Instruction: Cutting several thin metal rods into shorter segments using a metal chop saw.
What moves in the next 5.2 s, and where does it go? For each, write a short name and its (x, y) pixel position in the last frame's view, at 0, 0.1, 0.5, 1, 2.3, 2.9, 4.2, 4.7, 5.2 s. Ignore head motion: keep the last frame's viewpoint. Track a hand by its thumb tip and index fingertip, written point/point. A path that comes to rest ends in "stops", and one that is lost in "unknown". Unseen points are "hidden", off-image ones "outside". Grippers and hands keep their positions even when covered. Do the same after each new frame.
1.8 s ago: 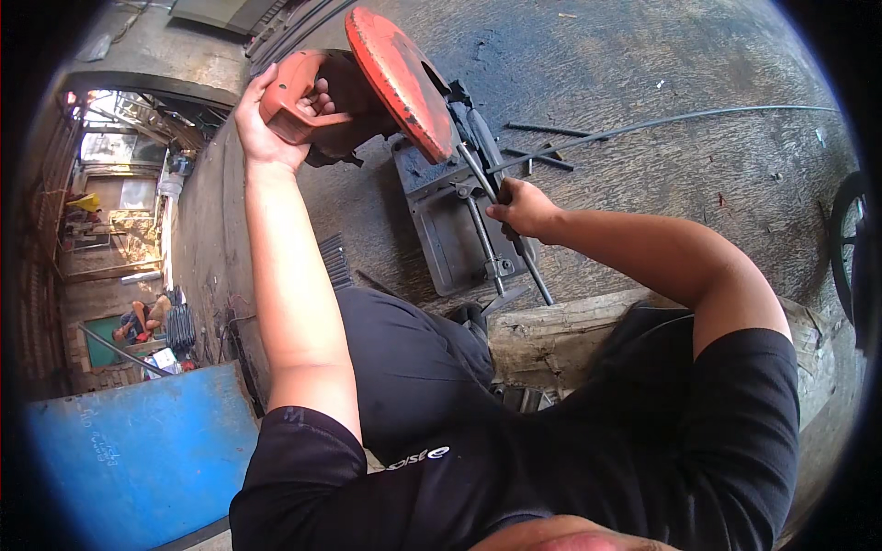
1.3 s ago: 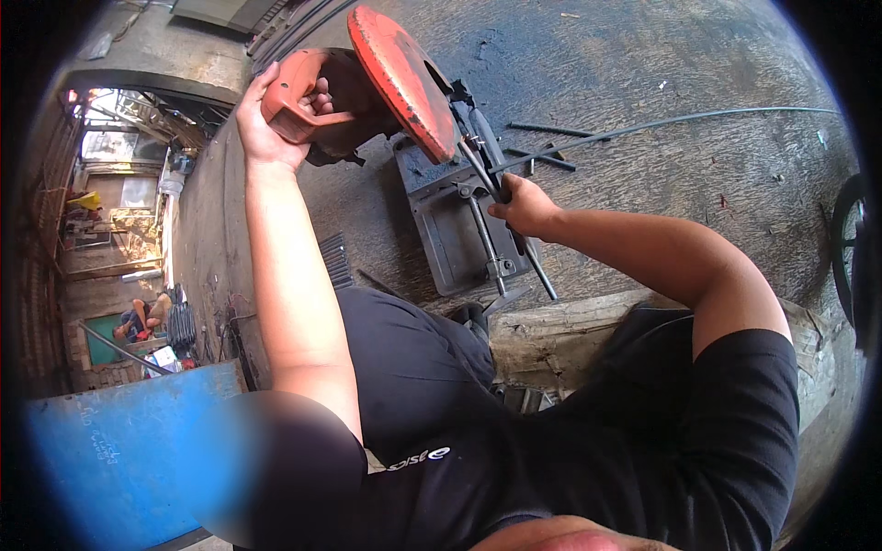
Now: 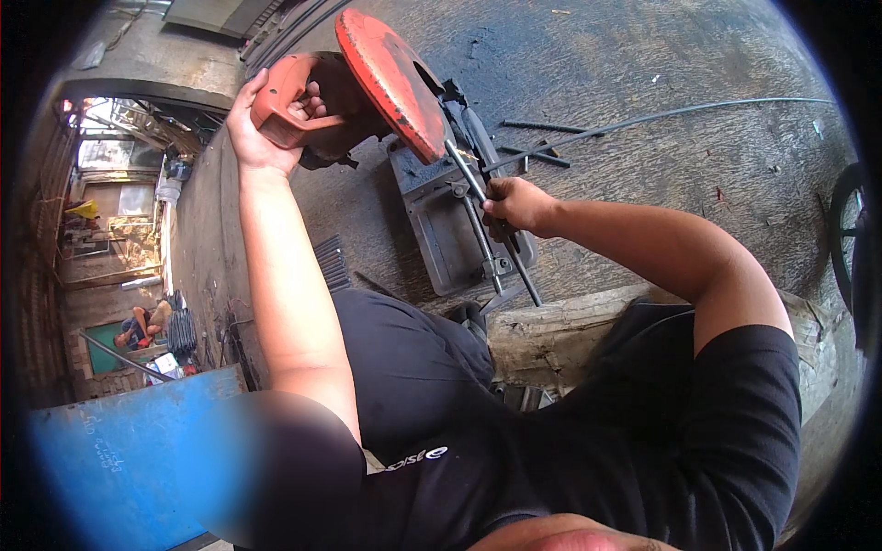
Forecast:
short dark metal rod: (496, 220) (496, 220) (502, 215) (519, 209) (502, 218) (511, 211) (498, 217) (498, 218) (568, 134)
right hand: (484, 204)/(488, 210) (484, 203)/(487, 209) (488, 198)/(488, 206) (490, 200)/(503, 191) (479, 202)/(489, 205) (483, 205)/(499, 197) (476, 200)/(480, 204) (481, 196)/(478, 207) (533, 129)/(541, 129)

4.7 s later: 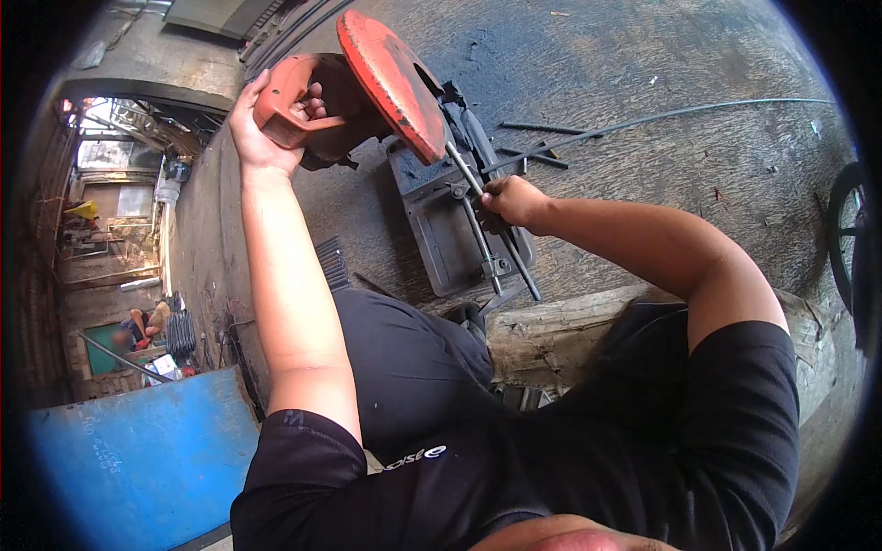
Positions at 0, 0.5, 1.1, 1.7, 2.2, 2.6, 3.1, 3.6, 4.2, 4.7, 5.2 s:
short dark metal rod: (498, 219) (567, 136) (537, 112) stops
right hand: (480, 197)/(477, 209) (532, 131)/(540, 130) (500, 115)/(503, 112) (497, 120)/(497, 118) stops

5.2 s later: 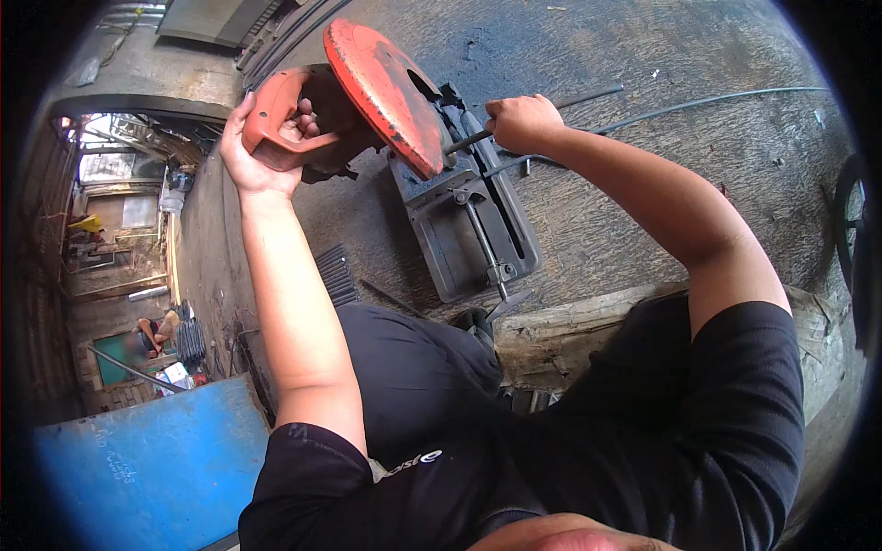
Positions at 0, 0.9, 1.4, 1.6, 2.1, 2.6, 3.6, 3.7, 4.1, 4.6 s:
short dark metal rod: (533, 116) (536, 116) (536, 118) (534, 115) (534, 113) (543, 116) (425, 169) (401, 202) (355, 283) (381, 254)
left hand: (245, 102)/(294, 83) (243, 102)/(294, 82) (243, 103)/(292, 83) (244, 102)/(292, 83) (244, 102)/(293, 83) (245, 101)/(293, 84) (256, 157)/(303, 145) (286, 210)/(344, 192) (297, 269)/(315, 264) (304, 253)/(324, 227)
right hand: (495, 125)/(496, 121) (497, 129)/(494, 123) (496, 127)/(493, 120) (495, 124)/(493, 118) (492, 124)/(492, 117) (506, 123)/(508, 116) (409, 114)/(407, 165) (380, 140)/(366, 189) (388, 286)/(391, 283) (424, 284)/(414, 269)

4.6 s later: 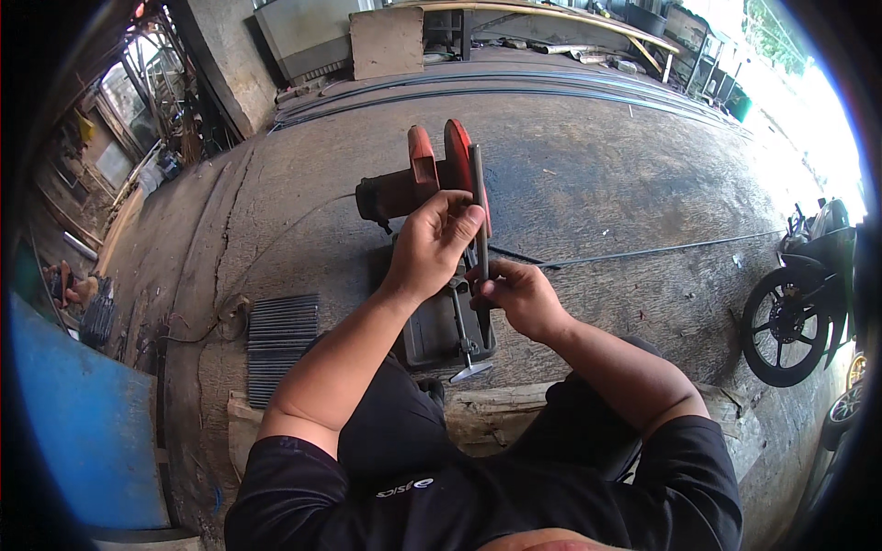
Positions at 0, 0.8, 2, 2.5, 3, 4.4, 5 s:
short dark metal rod: (482, 248) (466, 275) (532, 237) (511, 225) (480, 245) (447, 268) (238, 290)
left hand: (479, 213)/(479, 212) (374, 161)/(478, 165) (434, 195)/(464, 189) (502, 222)/(503, 206) (475, 202)/(471, 200) (433, 238)/(434, 245) (231, 261)/(237, 265)
right hand: (480, 287)/(470, 280) (471, 305)/(461, 295) (547, 215)/(533, 221) (534, 223)/(517, 242) (480, 286)/(481, 273) (443, 284)/(452, 270) (259, 302)/(264, 285)

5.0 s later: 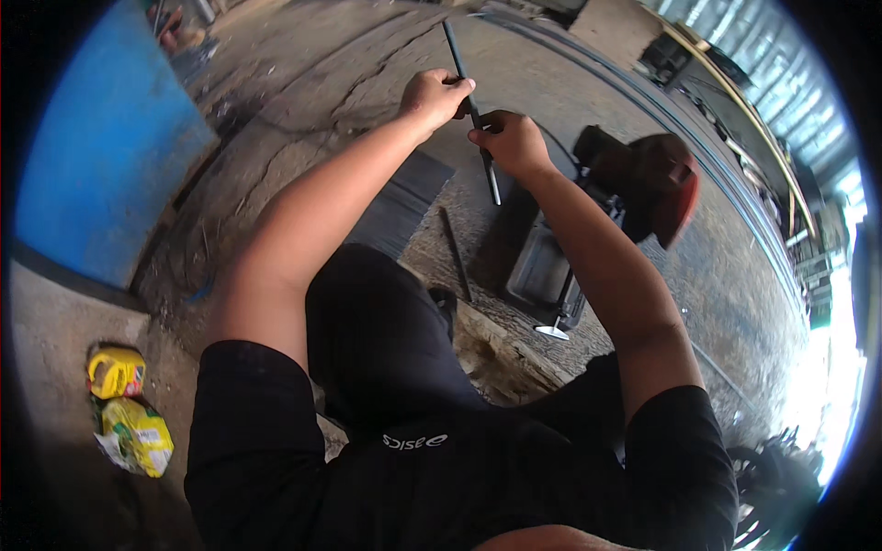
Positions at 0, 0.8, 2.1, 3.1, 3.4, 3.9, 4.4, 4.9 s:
short dark metal rod: (473, 112) (347, 247) stops
left hand: (470, 84)/(464, 91) (339, 241)/(340, 252) (342, 245)/(341, 256) (341, 244)/(341, 255) (353, 234)/(354, 244) (415, 232)/(415, 243) (464, 248)/(448, 255) (460, 232)/(449, 241)
right hand: (469, 138)/(477, 128) (364, 262)/(364, 257) (386, 256)/(390, 249) (383, 257)/(392, 251) (377, 246)/(386, 248) (427, 238)/(429, 243) (463, 276)/(455, 281) (470, 262)/(460, 264)

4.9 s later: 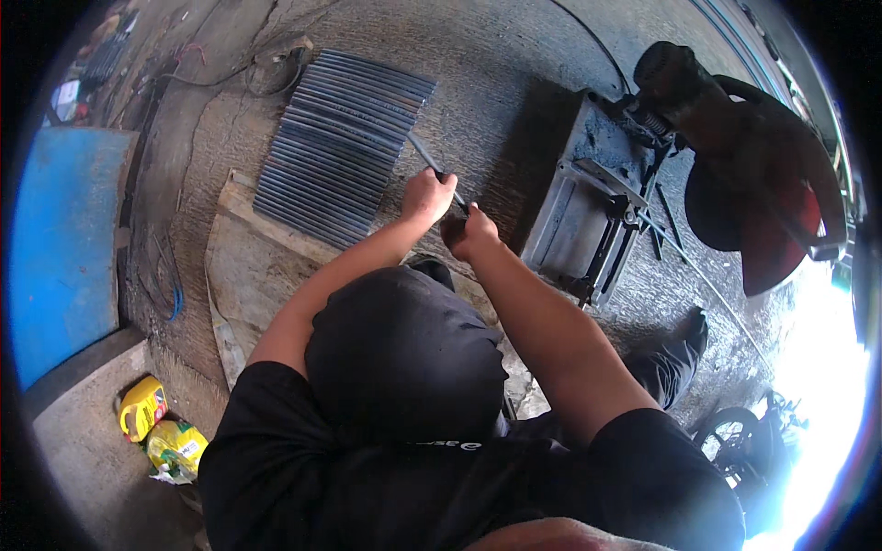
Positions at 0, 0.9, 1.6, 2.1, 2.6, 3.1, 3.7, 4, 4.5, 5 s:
short dark metal rod: (451, 189) (585, 94) (582, 161) (567, 172) (569, 178) stops
left hand: (451, 175)/(437, 183) (566, 41)/(560, 64) (553, 130)/(536, 145) (538, 143)/(533, 164) (528, 150)/(513, 164) (544, 156)/(532, 167) (540, 156)/(525, 163) stops
right hand: (471, 203)/(457, 208) (597, 102)/(573, 97) (584, 153)/(573, 154) (571, 168)/(555, 173) (585, 179)/(571, 192) (581, 175)/(564, 186) stops

